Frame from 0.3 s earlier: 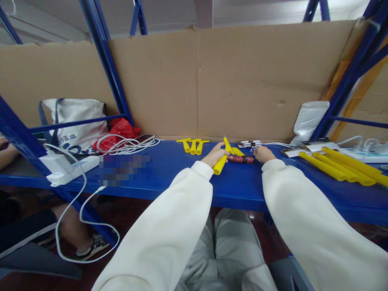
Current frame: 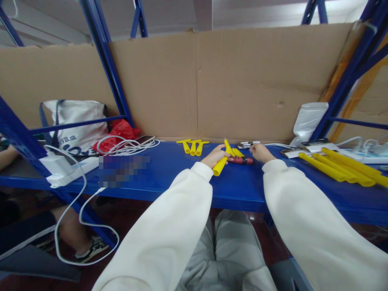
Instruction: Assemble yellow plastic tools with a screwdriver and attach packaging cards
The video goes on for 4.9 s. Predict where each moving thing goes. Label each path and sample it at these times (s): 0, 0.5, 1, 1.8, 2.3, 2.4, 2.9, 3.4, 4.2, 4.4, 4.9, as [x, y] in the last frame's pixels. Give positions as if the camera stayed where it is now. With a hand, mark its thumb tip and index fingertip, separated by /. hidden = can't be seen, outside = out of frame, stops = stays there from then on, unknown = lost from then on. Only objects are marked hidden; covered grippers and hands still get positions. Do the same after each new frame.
red and black screwdriver: [239, 160] [239, 160] [239, 160] [239, 160] [239, 160] [239, 160] [239, 153] [249, 144] [257, 137] stops
left hand: [229, 156]/[227, 145] [233, 158]/[234, 146] [234, 157]/[235, 144] [236, 154]/[237, 140] [225, 150]/[220, 140] [222, 151]/[216, 141] [220, 151]/[215, 143] [220, 152]/[218, 145] [226, 155]/[224, 145] stops
right hand: [251, 151]/[248, 152] [236, 145]/[235, 146] [235, 143]/[238, 142] [236, 139]/[236, 142] [236, 152]/[240, 153] [237, 158]/[242, 159] [237, 150]/[246, 155] [257, 128]/[261, 136] [273, 124]/[271, 132] stops

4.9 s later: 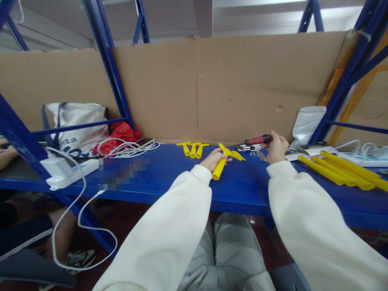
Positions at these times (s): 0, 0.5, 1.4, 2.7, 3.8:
red and black screwdriver: [257, 141] [258, 141] [249, 137] stops
left hand: [227, 157]/[226, 148] [227, 158]/[226, 148] [222, 157]/[218, 146] stops
right hand: [271, 128]/[270, 135] [272, 128]/[271, 135] [262, 126]/[266, 135] [262, 126]/[265, 135] [266, 125]/[265, 135]

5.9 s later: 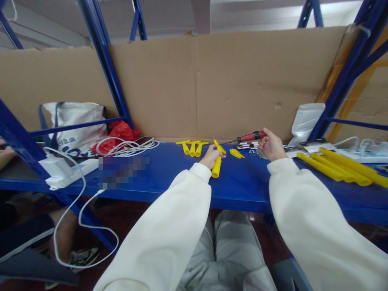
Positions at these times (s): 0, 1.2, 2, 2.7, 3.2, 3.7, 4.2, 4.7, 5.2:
red and black screwdriver: [250, 137] [249, 136] [250, 138] [254, 144] [253, 152] [252, 159] [248, 160] stops

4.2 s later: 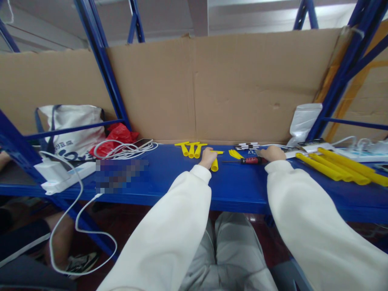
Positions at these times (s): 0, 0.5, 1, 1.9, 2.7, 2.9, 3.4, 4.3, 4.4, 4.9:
yellow T-shaped plastic scraper: [215, 162] [215, 163] [216, 164] [214, 163] [214, 163] [214, 163] [214, 164] [203, 151] [203, 151] [202, 146]
black and white packaging card: [246, 146] [244, 147] [244, 146] [221, 149] [221, 147] [221, 146] [225, 142] [228, 138] [228, 139] [221, 142]
left hand: [218, 153]/[214, 148] [217, 152]/[214, 146] [217, 153]/[215, 147] [215, 152]/[219, 146] [214, 152]/[214, 146] [215, 151]/[213, 146] [218, 157]/[214, 152] [202, 144]/[203, 142] [201, 143]/[201, 141] [205, 141]/[204, 142]
right hand: [261, 150]/[265, 152] [240, 147]/[238, 140] [242, 143]/[239, 145] [232, 145]/[227, 144] [229, 149]/[228, 145] [227, 147]/[228, 145] [231, 143]/[233, 146] [235, 135]/[239, 139] [236, 135]/[240, 140] [229, 142]/[231, 145]

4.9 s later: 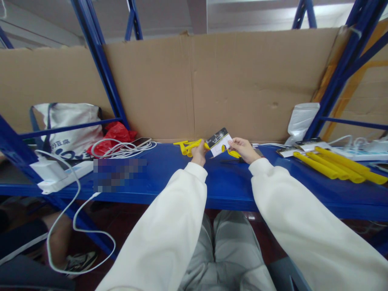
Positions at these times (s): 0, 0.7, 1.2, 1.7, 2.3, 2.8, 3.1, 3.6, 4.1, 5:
yellow T-shaped plastic scraper: [201, 145] [227, 157] [230, 159] [232, 161] [232, 162] [233, 164] [233, 165] [233, 166] [244, 160] [307, 158]
black and white packaging card: [219, 141] [219, 143] [221, 140] [220, 145] [219, 146] [218, 149] [217, 150] [217, 150] [234, 137] [294, 147]
left hand: [203, 140]/[202, 141] [216, 141]/[217, 141] [206, 136]/[213, 140] [217, 148]/[213, 142] [215, 148]/[212, 143] [214, 149]/[212, 145] [212, 148]/[209, 143] [212, 147]/[210, 142] [214, 145]/[209, 142] [215, 150]/[212, 145]
right hand: [228, 141]/[230, 145] [225, 141]/[228, 145] [229, 139]/[234, 143] [230, 144]/[233, 144] [227, 149]/[229, 150] [222, 155]/[225, 152] [221, 155]/[221, 154] [222, 156]/[216, 156] [234, 148]/[229, 146] [299, 152]/[297, 154]

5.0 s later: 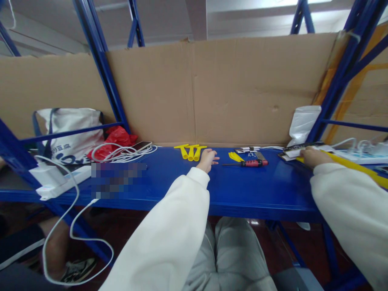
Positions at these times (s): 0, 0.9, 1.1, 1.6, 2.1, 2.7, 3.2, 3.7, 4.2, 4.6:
yellow T-shaped plastic scraper: [310, 162] [309, 163] [308, 162] [313, 165] [318, 168] stops
red and black screwdriver: [252, 163] [252, 163] [252, 163] [252, 163] [252, 163] [252, 163] [252, 163] [252, 163] [263, 165] [266, 167]
yellow T-shaped plastic scraper: [198, 153] [198, 153] [198, 153] [198, 153] [198, 152] [204, 152] [214, 154] [217, 156] stops
left hand: [216, 153]/[213, 148] [216, 154]/[214, 148] [217, 153]/[214, 148] [219, 157]/[223, 156] [209, 161]/[205, 154] [209, 159]/[209, 156] [214, 158]/[213, 158] [220, 161]/[221, 153] [219, 165]/[221, 158] [217, 164]/[219, 158]
right hand: [303, 155]/[300, 157] [299, 159]/[300, 157] [298, 158]/[300, 156] [291, 144]/[289, 145] [253, 146]/[251, 145] [255, 152]/[251, 151] [255, 152]/[252, 152] [252, 155]/[249, 155] [265, 158]/[264, 156] [260, 157]/[267, 157]

